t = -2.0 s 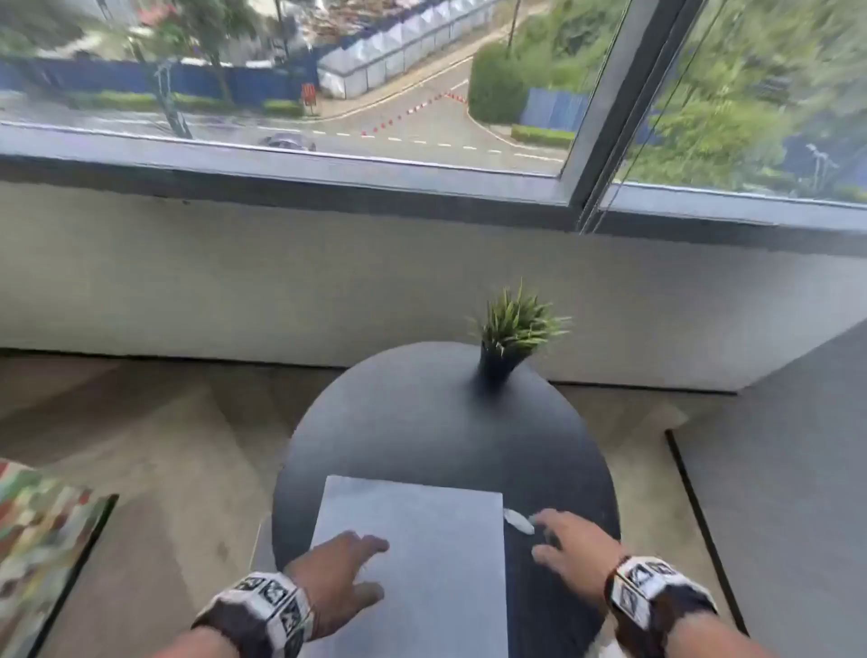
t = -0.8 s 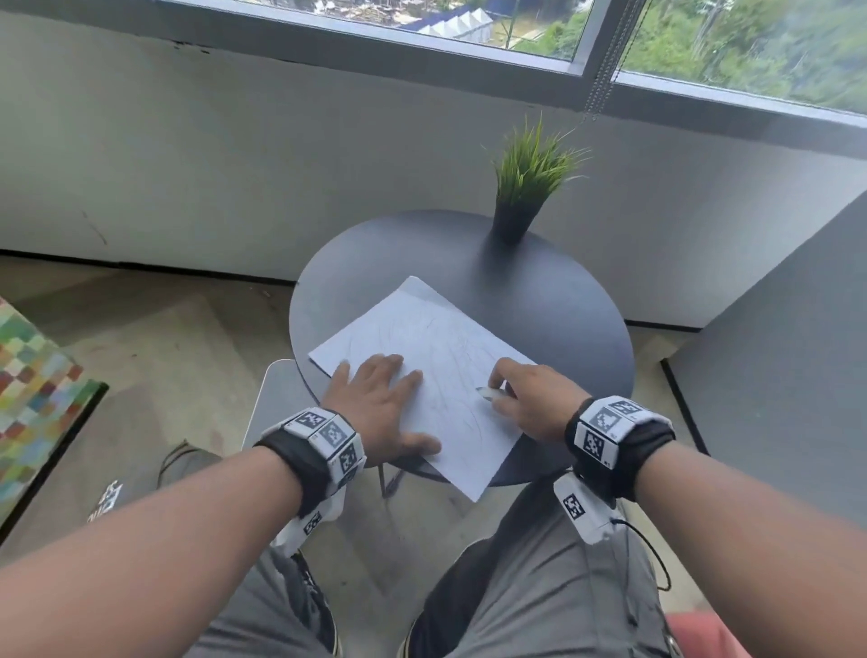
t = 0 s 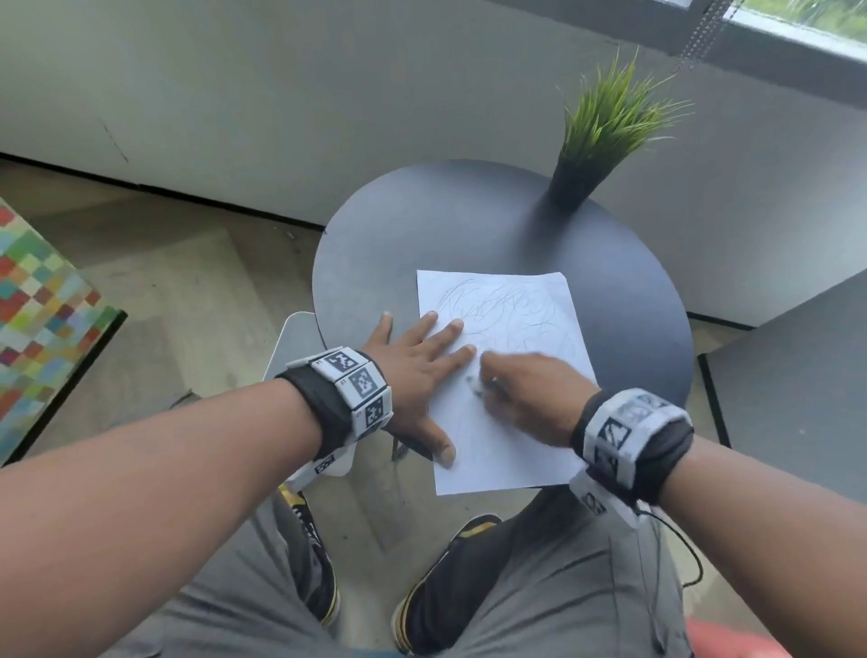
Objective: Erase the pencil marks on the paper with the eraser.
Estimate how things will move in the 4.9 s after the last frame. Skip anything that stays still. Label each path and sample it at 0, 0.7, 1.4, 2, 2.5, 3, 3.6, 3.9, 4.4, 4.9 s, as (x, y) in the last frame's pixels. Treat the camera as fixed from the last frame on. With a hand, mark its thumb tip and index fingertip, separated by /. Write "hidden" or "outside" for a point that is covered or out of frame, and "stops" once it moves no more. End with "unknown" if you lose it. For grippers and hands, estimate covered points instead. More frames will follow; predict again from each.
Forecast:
white paper sheet with pencil scribbles: (505, 373) (510, 370) (509, 368) (511, 371) (513, 367) (512, 358) stops
small white eraser: (478, 385) (490, 378) (502, 371) (490, 390) (457, 422) (476, 383) (470, 390) (469, 409) (497, 402) (476, 418)
right hand: (483, 384)/(497, 384) (475, 422)/(466, 420) (505, 365)/(523, 368) (485, 384)/(508, 386) (465, 426)/(474, 421) (484, 397)/(491, 389) (481, 407)/(481, 395) (475, 425)/(487, 413) (494, 402)/(513, 406) (482, 437)/(487, 423)

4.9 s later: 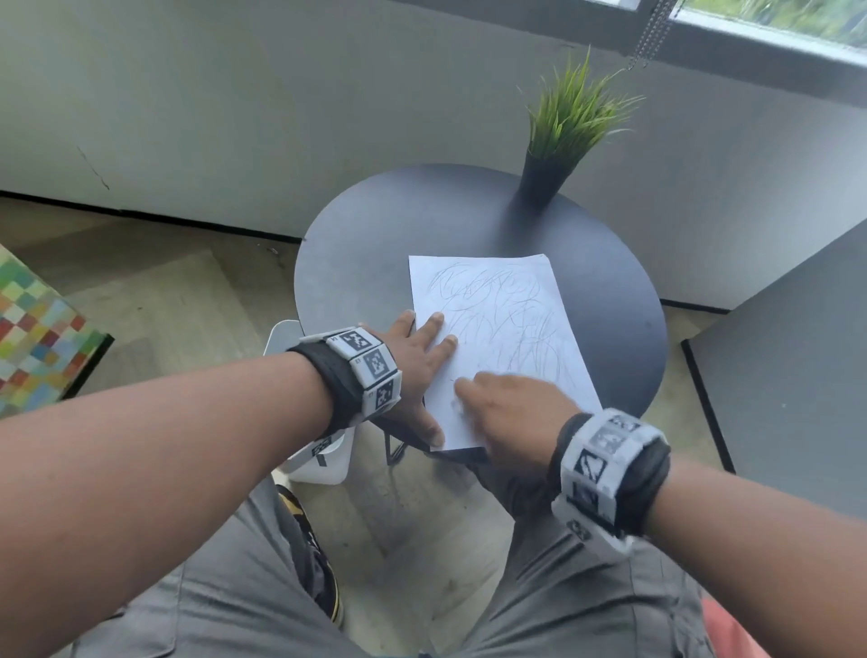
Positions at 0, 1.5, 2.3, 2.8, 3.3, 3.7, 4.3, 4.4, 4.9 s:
white paper sheet with pencil scribbles: (496, 346) (474, 364) (473, 361) (474, 361) (473, 363) (478, 356) (476, 349) stops
small white eraser: (459, 404) (445, 400) (471, 371) (477, 386) (454, 431) (474, 390) (492, 385) stops
left hand: (443, 443)/(452, 334) (454, 448)/(459, 337) (458, 449)/(468, 338) (459, 449)/(475, 341) (456, 450)/(477, 345) (447, 458)/(477, 355) (450, 450)/(480, 345) stops
right hand: (467, 423)/(470, 409) (472, 414)/(463, 407) (486, 384)/(484, 375) (484, 385)/(494, 383) (482, 442)/(478, 434) (485, 403)/(488, 398) (493, 390)/(503, 388) (479, 463)/(478, 452) (497, 385)/(507, 384)

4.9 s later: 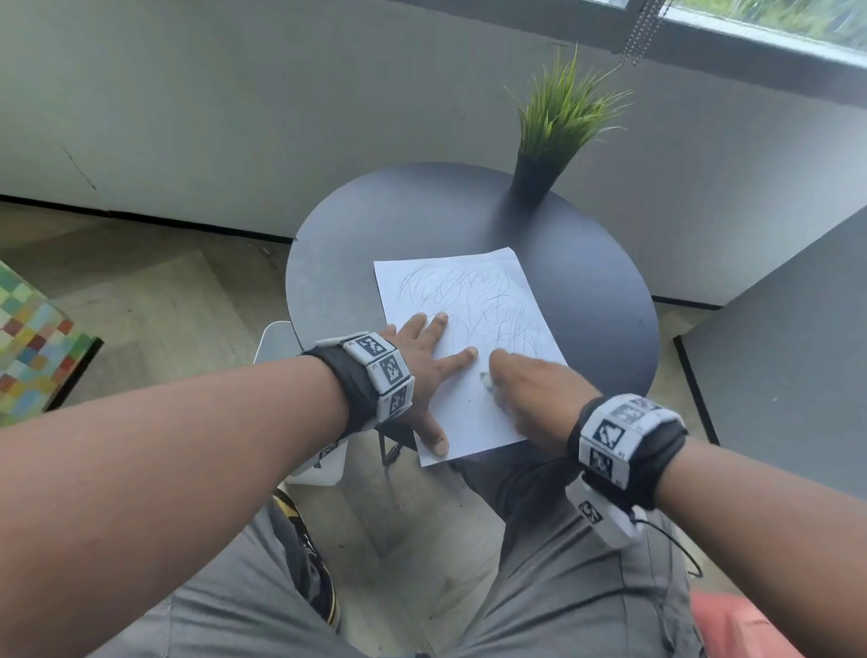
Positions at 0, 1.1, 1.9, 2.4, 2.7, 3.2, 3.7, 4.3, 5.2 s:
small white eraser: (488, 381) (504, 373) (481, 392) (456, 437) (485, 398) hidden hidden hidden (515, 384)
right hand: (491, 385)/(501, 383) (503, 371)/(519, 374) (489, 398)/(497, 391) (483, 453)/(484, 444) (483, 402)/(492, 400) (483, 438)/(477, 423) (490, 383)/(487, 372) (489, 405)/(492, 399) (522, 384)/(531, 388)

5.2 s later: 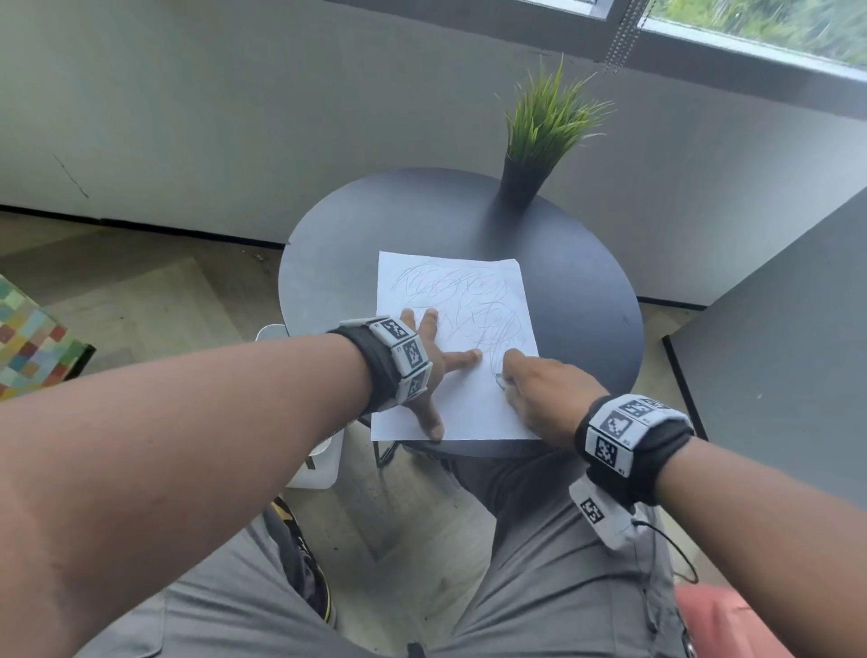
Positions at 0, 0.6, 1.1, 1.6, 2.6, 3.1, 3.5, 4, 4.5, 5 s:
white paper sheet with pencil scribbles: (452, 343) (434, 335) stops
small white eraser: (503, 380) (494, 376) hidden hidden hidden (484, 374) hidden hidden hidden (478, 395)
left hand: (444, 438)/(479, 347) (442, 426)/(466, 343) (437, 434)/(467, 340) (435, 431)/(469, 337) (436, 432)/(468, 337) (458, 423)/(459, 345) (448, 435)/(476, 347) (446, 436)/(477, 344) (449, 436)/(482, 345) (450, 436)/(489, 347)
right hand: (509, 379)/(517, 383) (496, 378)/(505, 378) (473, 423)/(478, 417) (474, 413)/(474, 407) (470, 410)/(462, 397) (487, 379)/(486, 371) (485, 421)/(469, 404) (472, 422)/(461, 409) (485, 378)/(487, 371) (486, 406)/(484, 400)

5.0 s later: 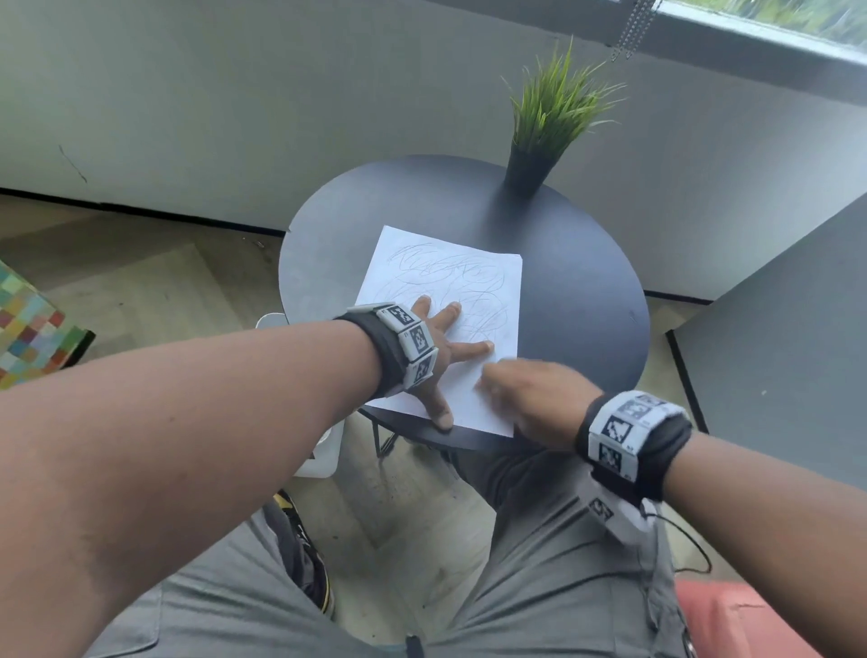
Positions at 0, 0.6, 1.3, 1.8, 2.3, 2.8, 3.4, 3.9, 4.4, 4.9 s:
small white eraser: (481, 388) (492, 378) (490, 372) (471, 417) (477, 430) (503, 360) (477, 420) (473, 417) (476, 397) (479, 379)
left hand: (451, 429)/(493, 339) (453, 428)/(492, 340) (451, 432)/(483, 339) (446, 433)/(488, 333) (448, 436)/(492, 335) (481, 431)/(491, 333) (478, 442)/(489, 328) stops
right hand: (488, 399)/(486, 393) (492, 391)/(500, 389) (492, 378)/(495, 376) (487, 424)/(480, 420) (488, 433)/(489, 432) (502, 365)/(501, 357) (490, 431)/(495, 426) (494, 428)/(497, 424) (493, 370)/(490, 358) (483, 385)/(483, 370)

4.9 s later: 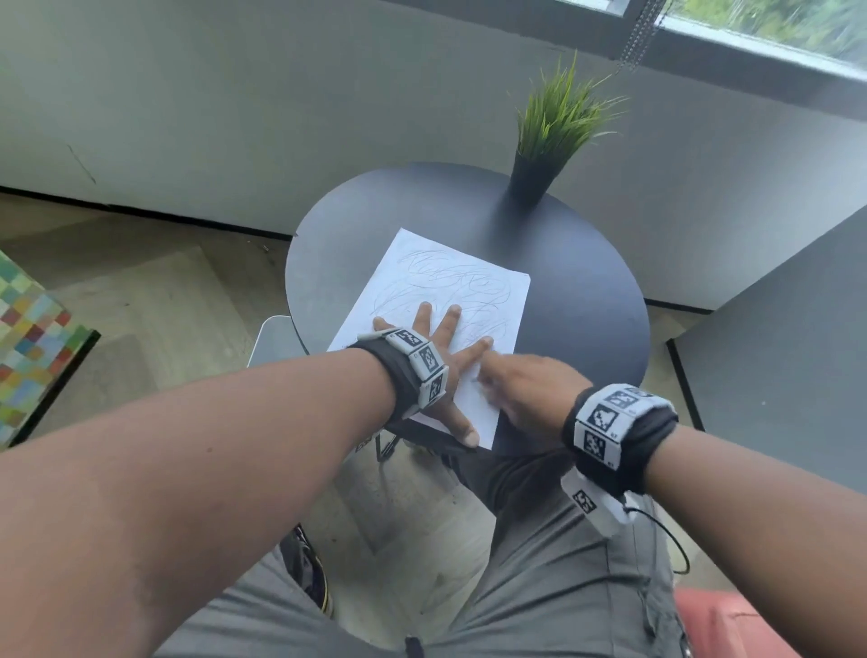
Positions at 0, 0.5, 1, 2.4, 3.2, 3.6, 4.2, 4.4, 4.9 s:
white paper sheet with pencil scribbles: (435, 332) (420, 366) stops
small white eraser: (481, 384) (479, 413) hidden hidden hidden hidden hidden (479, 366) hidden
left hand: (480, 447)/(491, 336) (459, 439)/(473, 350) (450, 446)/(481, 339) (465, 444)/(482, 336) (453, 439)/(464, 337) (454, 438)/(467, 335) (455, 444)/(467, 335) stops
right hand: (486, 390)/(485, 376) (478, 416)/(489, 413) (477, 413)/(472, 403) (480, 393)/(489, 392) (482, 402)/(481, 397) (473, 420)/(464, 409) (471, 395)/(470, 383) (483, 372)/(491, 367) (477, 404)/(484, 399)

